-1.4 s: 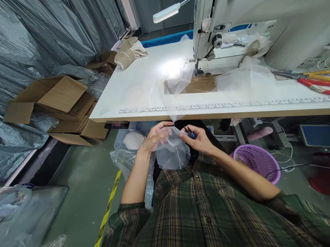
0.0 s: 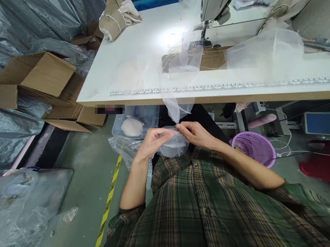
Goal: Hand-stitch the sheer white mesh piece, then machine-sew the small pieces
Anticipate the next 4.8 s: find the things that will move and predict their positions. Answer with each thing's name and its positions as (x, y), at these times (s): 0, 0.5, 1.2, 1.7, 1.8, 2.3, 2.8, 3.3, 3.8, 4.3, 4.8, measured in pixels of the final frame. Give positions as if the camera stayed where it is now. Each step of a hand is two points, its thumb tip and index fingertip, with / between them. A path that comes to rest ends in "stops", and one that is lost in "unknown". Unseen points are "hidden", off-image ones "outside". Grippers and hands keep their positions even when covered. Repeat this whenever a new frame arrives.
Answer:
blue-handled thread snips: (178, 128) (177, 130) (191, 130) (192, 131) (192, 131) (189, 137) (198, 129) outside outside (188, 120) (188, 153)
sheer white mesh piece: (173, 139) (173, 140) (172, 141) (171, 139) (171, 138) (171, 143) (173, 142) (245, 72) (277, 57) hidden hidden
sheer white mesh piece: (178, 102) (178, 102) (178, 102) (178, 102) (178, 102) (178, 102) (178, 102) (178, 102) (178, 102) (176, 107) (169, 144)
left hand: (176, 135)/(177, 134) (177, 134)/(176, 138) (166, 134)/(164, 134) (165, 133)/(159, 128) (164, 132)/(159, 128) (169, 141)/(165, 142) (170, 134)/(168, 130) (162, 130)/(164, 127) (167, 118)/(166, 108) (172, 112)/(173, 113) (163, 130)/(164, 125)
right hand: (176, 127)/(185, 137) (175, 129)/(183, 139) (184, 134)/(188, 138) (185, 134)/(188, 137) (186, 134)/(188, 137) (180, 141)/(182, 141) (188, 131)/(185, 135) (282, 44)/(276, 46) (321, 45)/outside (176, 121)/(176, 120) (182, 158)/(179, 159)

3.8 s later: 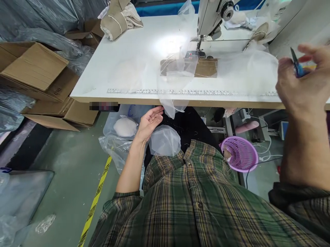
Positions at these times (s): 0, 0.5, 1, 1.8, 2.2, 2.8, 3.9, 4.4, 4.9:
blue-handled thread snips: (298, 65) (182, 121) (181, 152) (175, 129) (174, 135) (187, 147) (182, 110) (182, 112) (186, 134)
sheer white mesh piece: (173, 102) (171, 108) (164, 141) (169, 146) (168, 146) (169, 153) (170, 144) stops
sheer white mesh piece: hidden hidden (174, 107) (174, 107) (174, 107) (174, 107) (158, 112) (157, 115) (165, 128)
left hand: (163, 118)/(162, 109) (167, 112)/(169, 114) (159, 128)/(159, 124) (172, 138)/(172, 137) (171, 138)/(170, 138) (171, 155)/(171, 147) (154, 120)/(155, 121) (150, 121)/(154, 123) (147, 126)/(138, 122)
right hand: (285, 66)/(293, 46) (171, 122)/(171, 121) (175, 156)/(172, 157) (173, 128)/(174, 136) (174, 133)/(178, 143) (177, 155)/(181, 156) (176, 108)/(168, 116) (169, 116)/(170, 119) (173, 141)/(176, 142)

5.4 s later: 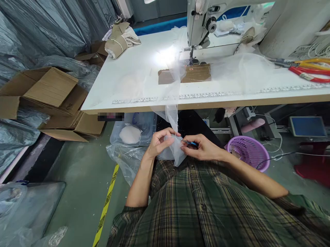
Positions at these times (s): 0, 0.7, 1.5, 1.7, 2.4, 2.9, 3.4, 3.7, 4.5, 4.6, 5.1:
blue-handled thread snips: (190, 143) (174, 131) (173, 132) (180, 134) (185, 135) (186, 132) (186, 135) (188, 117) (187, 150) (188, 150) (177, 136)
sheer white mesh piece: (177, 149) (170, 143) (168, 144) (168, 144) (169, 143) (168, 143) (171, 145) (171, 145) hidden hidden hidden
sheer white mesh piece: (170, 115) (170, 115) (170, 115) (170, 115) (170, 115) (170, 115) (170, 115) (171, 113) (172, 152) (173, 151) (172, 148)
left hand: (176, 140)/(171, 144) (171, 136)/(173, 136) (170, 139)/(170, 142) (171, 137)/(170, 142) (165, 136)/(160, 132) (156, 131)/(155, 128) (165, 139)/(166, 130) (170, 136)/(169, 128) (176, 141)/(180, 141) (179, 143)/(180, 142) (174, 141)/(176, 139)
right hand: (182, 150)/(184, 153) (173, 129)/(181, 140) (171, 132)/(177, 141) (172, 138)/(174, 141) (178, 140)/(182, 140) (175, 138)/(178, 137) (177, 138)/(178, 138) (177, 121)/(179, 119) (183, 158)/(182, 157) (182, 155)/(182, 154) (176, 134)/(179, 144)

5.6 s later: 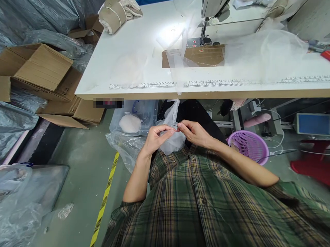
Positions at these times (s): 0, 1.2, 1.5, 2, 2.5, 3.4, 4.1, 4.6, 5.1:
blue-handled thread snips: (177, 126) (194, 143) (189, 127) (188, 110) (190, 143) (177, 124) (190, 122) (190, 125) (190, 122)
sheer white mesh piece: (173, 141) (175, 153) (170, 135) (173, 138) hidden hidden hidden hidden hidden
sheer white mesh piece: (172, 113) (172, 113) (172, 113) (173, 113) (174, 141) (173, 138) (174, 134) (173, 136) (172, 133)
left hand: (176, 132)/(176, 132) (172, 158)/(174, 149) (165, 125)/(163, 118) (171, 135)/(167, 134) (175, 123)/(181, 126) (174, 128)/(174, 129) (167, 124)/(164, 125) (178, 126)/(180, 125) (174, 131)/(174, 116)
right hand: (177, 126)/(178, 134) (186, 151)/(189, 153) (181, 130)/(183, 132) (176, 114)/(179, 113) (176, 147)/(179, 148) (177, 123)/(180, 132) (179, 128)/(181, 127) (182, 130)/(177, 129) (182, 127)/(182, 125)

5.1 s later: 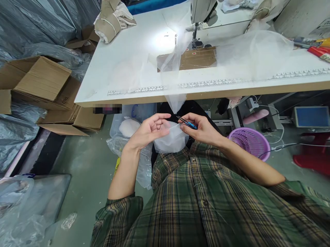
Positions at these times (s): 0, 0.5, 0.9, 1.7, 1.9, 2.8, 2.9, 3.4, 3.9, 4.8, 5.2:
blue-handled thread snips: (188, 123) (203, 152) (190, 126) (185, 118) (185, 144) (200, 133) (194, 120) (178, 115) (173, 116) (178, 124) (182, 105)
sheer white mesh piece: (170, 134) (185, 158) (169, 136) (169, 139) hidden hidden hidden hidden hidden hidden hidden
sheer white mesh piece: (175, 96) (175, 96) (175, 96) (174, 101) (174, 127) (170, 133) (170, 132) (168, 128) (168, 131) (127, 87) (129, 81)
left hand: (172, 132)/(172, 118) (188, 169)/(185, 149) (163, 132)/(157, 126) (163, 113)/(155, 104) (183, 123)/(172, 110) (177, 116)/(176, 117) (177, 117)/(175, 117) (171, 116)/(171, 117) (170, 118)/(169, 121) (125, 62)/(126, 58) (123, 61)/(123, 52)
right hand: (180, 128)/(180, 126) (194, 166)/(197, 167) (180, 131)/(183, 132) (173, 120)/(175, 124) (180, 148)/(177, 148) (186, 140)/(191, 137) (182, 129)/(185, 123) (179, 110)/(175, 121) (172, 113)/(173, 123) (170, 125)/(172, 133) (170, 104)/(174, 118)

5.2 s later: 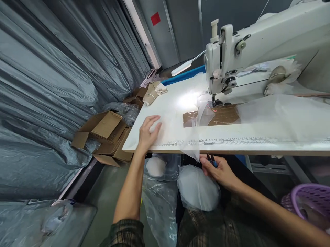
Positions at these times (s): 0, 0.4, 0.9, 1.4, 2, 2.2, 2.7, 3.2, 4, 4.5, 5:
blue-handled thread snips: (212, 161) (220, 191) (239, 214) (207, 170) (209, 180) (207, 178) (221, 179) (240, 211) (220, 178) (297, 184) (284, 167)
sheer white mesh piece: (192, 147) (194, 180) (213, 211) (204, 194) (205, 197) (205, 199) (204, 191) (216, 226) (198, 188) (261, 197) (264, 185)
left hand: (161, 125)/(162, 118) (181, 161)/(181, 153) (220, 193)/(218, 192) (206, 180)/(207, 175) (208, 185)/(208, 188) (209, 186)/(206, 190) (207, 194)/(202, 192) (204, 228)/(201, 219) (183, 176)/(186, 175) (205, 197)/(205, 199) (217, 195)/(218, 192)
right hand: (199, 160)/(204, 173) (205, 199)/(212, 200) (223, 218)/(235, 222) (206, 168)/(206, 176) (209, 180)/(217, 189) (206, 180)/(215, 189) (213, 187)/(216, 188) (231, 224)/(231, 223) (212, 188)/(213, 185) (283, 196)/(271, 192) (266, 176)/(253, 172)

